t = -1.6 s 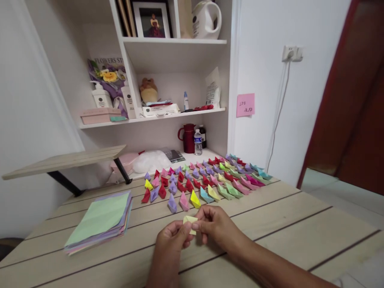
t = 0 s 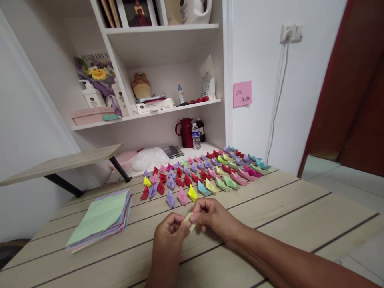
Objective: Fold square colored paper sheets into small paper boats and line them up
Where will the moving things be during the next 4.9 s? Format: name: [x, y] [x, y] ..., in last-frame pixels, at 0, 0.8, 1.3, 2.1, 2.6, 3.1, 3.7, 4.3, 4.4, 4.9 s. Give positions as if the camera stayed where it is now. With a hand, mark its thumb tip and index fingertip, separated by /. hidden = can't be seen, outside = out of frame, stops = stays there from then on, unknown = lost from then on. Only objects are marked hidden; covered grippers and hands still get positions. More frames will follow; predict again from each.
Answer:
pale yellow folded paper boat: [190, 221] [190, 205] [185, 212] [184, 216] [184, 210] [183, 216] stops
left hand: [195, 218]/[188, 225] [184, 212]/[186, 213] [178, 209]/[187, 229] [178, 210]/[175, 239] [183, 213]/[181, 230] [180, 214]/[177, 231] stops
right hand: [187, 218]/[196, 219] [192, 200]/[197, 204] [188, 206]/[191, 211] [188, 210]/[183, 209] [192, 211]/[193, 212] [184, 229]/[180, 202] [189, 226]/[180, 201] [192, 226]/[180, 207] [192, 226]/[180, 207] [189, 228]/[179, 203]

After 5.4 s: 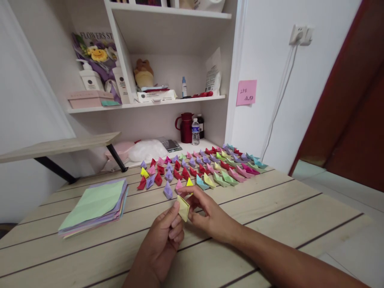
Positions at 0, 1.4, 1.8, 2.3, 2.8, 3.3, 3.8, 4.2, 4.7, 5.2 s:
left hand: [181, 202]/[175, 221] [185, 204]/[177, 221] [184, 205]/[176, 220] [179, 204]/[178, 216] [183, 203]/[186, 201] [181, 207]/[180, 203] [188, 208]/[187, 208] [187, 210]/[185, 209] stops
right hand: [190, 216]/[178, 194] [193, 217]/[177, 199] [190, 218]/[178, 200] [188, 201]/[184, 193] [187, 202]/[184, 194] [189, 212]/[182, 194] [190, 213]/[179, 199] [190, 212]/[179, 200] stops

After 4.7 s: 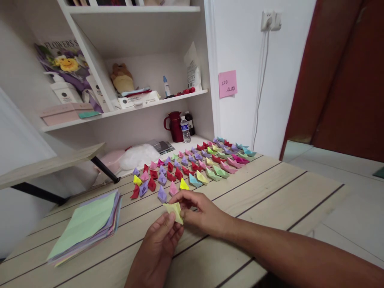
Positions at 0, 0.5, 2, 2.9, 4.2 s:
left hand: [177, 215]/[176, 214] [178, 215]/[176, 213] [183, 216]/[184, 217] [176, 213]/[179, 213] [175, 212]/[177, 210]
right hand: [181, 217]/[171, 208] [182, 217]/[171, 208] [185, 211]/[179, 212] [178, 217]/[173, 212] [178, 214]/[176, 212]

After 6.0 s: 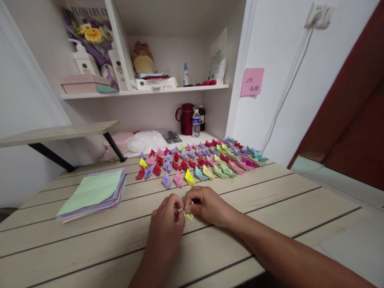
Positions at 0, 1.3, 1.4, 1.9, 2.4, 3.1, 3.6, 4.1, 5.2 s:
pale yellow folded paper boat: [188, 214] [182, 199] [184, 198] [188, 205] [185, 202] [182, 192] [183, 192] [183, 193] [185, 195]
left hand: [178, 214]/[184, 210] [175, 207]/[180, 213] [176, 207]/[180, 214] [183, 208]/[187, 208] [185, 203]/[184, 207] [178, 196]/[175, 199] [177, 196]/[175, 199] [179, 199]/[178, 203] [180, 199]/[183, 204]
right hand: [187, 210]/[186, 213] [184, 202]/[186, 205] [184, 201]/[187, 204] [186, 198]/[188, 201] [187, 198]/[188, 202] [187, 190]/[185, 188] [191, 186]/[196, 188] [183, 198]/[191, 192] [187, 198]/[187, 197]

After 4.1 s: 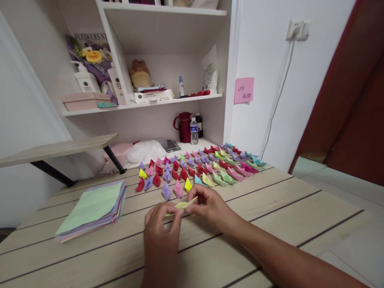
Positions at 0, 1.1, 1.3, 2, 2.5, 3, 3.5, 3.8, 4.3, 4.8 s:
pale yellow folded paper boat: [183, 205] [185, 207] [186, 207] [180, 210] [182, 210] [183, 213] [187, 217] [183, 216] [188, 199] [188, 192]
left hand: [179, 212]/[178, 216] [180, 212]/[183, 216] [181, 211]/[183, 217] [182, 212]/[184, 213] [180, 210]/[172, 199] [185, 207]/[171, 197] [187, 208]/[177, 199] [190, 213]/[186, 218] [189, 201]/[187, 207] [192, 193]/[189, 200]
right hand: [183, 210]/[191, 204] [188, 209]/[188, 209] [187, 210]/[187, 210] [188, 207]/[185, 213] [187, 210]/[189, 208] [184, 209]/[191, 208] [187, 208]/[188, 203] [186, 209]/[186, 208] [183, 211]/[186, 203] [181, 208]/[185, 200]

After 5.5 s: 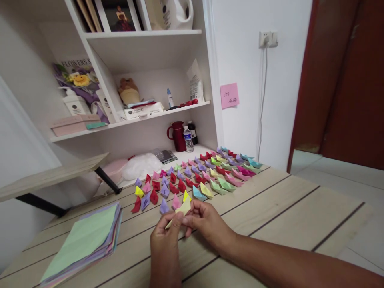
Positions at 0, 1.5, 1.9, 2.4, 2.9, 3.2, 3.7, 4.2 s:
left hand: [183, 213]/[182, 217] [183, 216]/[183, 228] [183, 215]/[183, 227] [183, 216]/[180, 230] [184, 218]/[182, 237] [182, 217]/[180, 234] [188, 218]/[188, 219] [187, 221]/[183, 220]
right hand: [180, 216]/[187, 219] [184, 213]/[189, 227] [185, 213]/[191, 231] [186, 215]/[191, 232] [188, 217]/[200, 242] [186, 217]/[191, 234] [186, 208]/[193, 231] [185, 215]/[189, 216]

